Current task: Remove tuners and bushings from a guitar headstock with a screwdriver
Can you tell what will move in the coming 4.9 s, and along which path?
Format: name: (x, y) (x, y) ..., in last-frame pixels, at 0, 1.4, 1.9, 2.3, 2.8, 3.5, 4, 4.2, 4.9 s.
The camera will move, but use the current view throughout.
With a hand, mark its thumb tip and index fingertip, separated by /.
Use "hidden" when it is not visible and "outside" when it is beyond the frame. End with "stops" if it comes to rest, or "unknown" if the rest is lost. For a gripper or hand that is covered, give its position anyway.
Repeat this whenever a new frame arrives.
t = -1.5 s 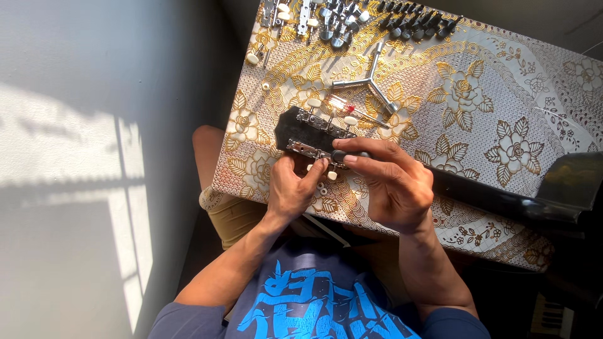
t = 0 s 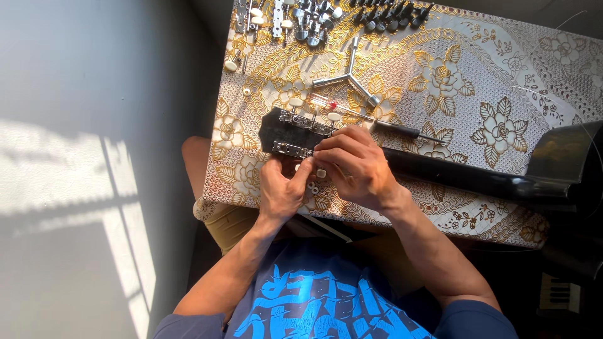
metal tuner post: hidden hidden (274, 165) (254, 163) (223, 83) (238, 81) (220, 76) hidden hidden
small tuner gear with screw: (312, 153) (326, 149) (328, 143) (327, 140) (286, 96) (256, 86) (236, 80) (228, 77) (237, 77)
left hand: (310, 160)/(307, 161) (289, 165)/(293, 169) (276, 169)/(280, 165) (249, 168)/(254, 161) (220, 91)/(219, 87) (243, 84)/(236, 86) (214, 79)/(218, 74) (216, 80)/(218, 76) (307, 188)/(302, 167)
right hand: (315, 160)/(315, 162) (327, 154)/(331, 153) (327, 148)/(328, 146) (326, 143)/(328, 141) (286, 96)/(289, 98) (260, 58)/(262, 63) (231, 76)/(242, 76) (229, 79)/(235, 80) (322, 184)/(335, 173)

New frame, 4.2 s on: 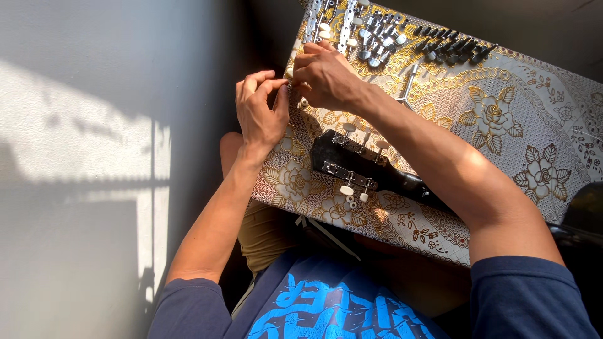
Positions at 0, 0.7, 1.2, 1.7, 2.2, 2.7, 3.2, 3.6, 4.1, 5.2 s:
tuning key with cream knob: (348, 187) (348, 187) (352, 188) (353, 185) (358, 183) (322, 157) (291, 91) (297, 96) (304, 94) (309, 95)
left hand: (284, 85)/(285, 82) (361, 202)/(361, 181) (357, 190)/(353, 187) (352, 188)/(354, 186) (364, 185)/(353, 191) (326, 157)/(319, 149) (296, 93)/(287, 87) (293, 92)/(288, 85) (301, 89)/(296, 87) (314, 85)/(297, 69)
right hand: (292, 86)/(298, 87) (376, 200)/(390, 192) (375, 199)/(383, 193) (374, 196)/(382, 189) (376, 196)/(383, 187) (375, 196)/(383, 187) stops

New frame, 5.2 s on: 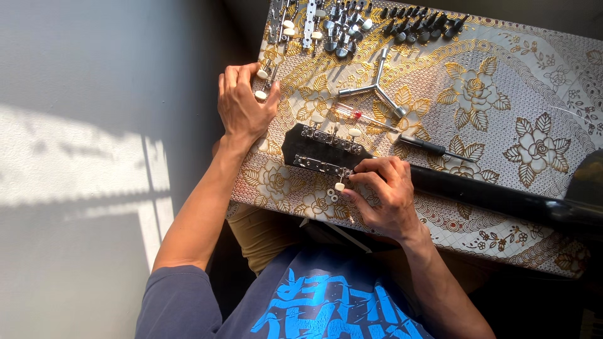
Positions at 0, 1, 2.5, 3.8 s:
black-handled screwdriver: (433, 148) (433, 148) (406, 174) (385, 177)
left hand: (276, 83)/(258, 69) (329, 181)/(327, 172) (344, 169)/(342, 168) (343, 168)/(344, 171)
right hand: (341, 189)/(352, 180) (376, 171)/(380, 165) (395, 181)/(435, 156) (397, 182)/(381, 180)

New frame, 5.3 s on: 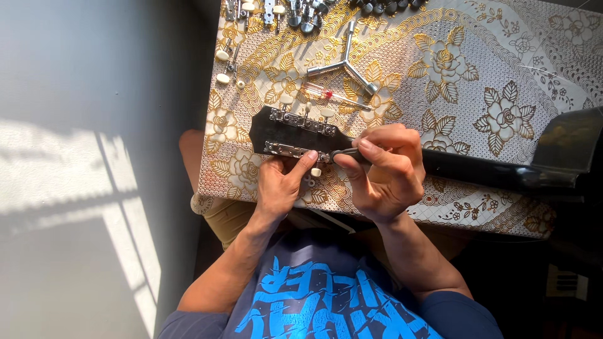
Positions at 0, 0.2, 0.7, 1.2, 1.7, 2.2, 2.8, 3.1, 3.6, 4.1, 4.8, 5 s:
right hand: (342, 158)/(362, 144) (349, 163)/(356, 151) (343, 169)/(350, 157) (344, 170)/(352, 160) (343, 168)/(358, 157) (342, 167)/(354, 154) (355, 166)/(363, 154) (348, 172)/(363, 162) (348, 171)/(361, 161) (351, 170)/(365, 160) (356, 171)/(364, 159) (350, 170)/(365, 157)

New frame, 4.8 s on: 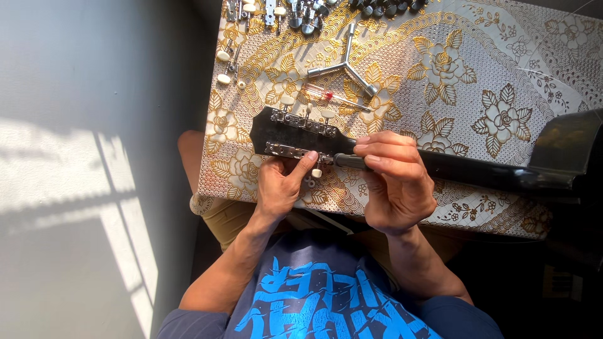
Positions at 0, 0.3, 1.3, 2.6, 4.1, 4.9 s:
right hand: (357, 170)/(365, 158) (352, 170)/(367, 157) (349, 170)/(362, 160) (360, 172)/(362, 163) (356, 179)/(369, 162) (360, 181)/(375, 167)

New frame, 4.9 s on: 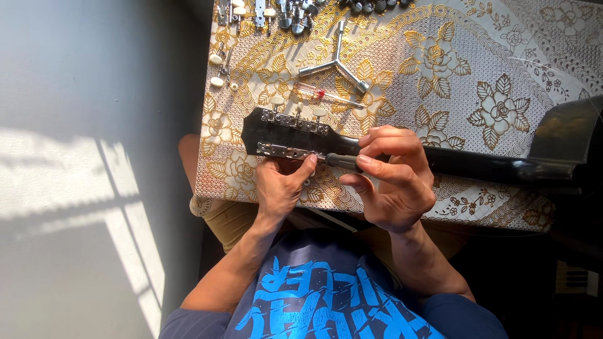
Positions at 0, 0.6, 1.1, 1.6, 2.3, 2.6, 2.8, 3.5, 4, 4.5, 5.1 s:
black-handled screwdriver: (346, 162) (362, 149) (367, 120) (380, 122) stops
metal tuner post: hidden hidden hidden hidden hidden (287, 157) (269, 160) (226, 86) (220, 94) (214, 102) (221, 93)
small tuner gear with screw: (319, 157) (319, 157) (319, 157) (315, 155) (319, 149) (319, 147) (318, 148) (316, 148) (221, 90) hidden hidden
left hand: (315, 157)/(309, 154) (315, 160)/(305, 154) (316, 160)/(304, 154) (301, 161)/(301, 160) (305, 158)/(303, 154) (284, 163)/(281, 156) (269, 168)/(268, 162) (225, 94)/(217, 88) (164, 94)/(184, 87) (177, 98)/(191, 93) (307, 163)/(306, 166)
right hand: (343, 175)/(357, 160) (370, 158)/(395, 145) (351, 120)/(359, 126) (317, 158)/(317, 160) (322, 150)/(324, 150) (320, 149)/(322, 150) (318, 148)/(320, 150) (315, 148)/(316, 151) (219, 86)/(222, 90) (220, 76)/(225, 79) (348, 157)/(343, 156)

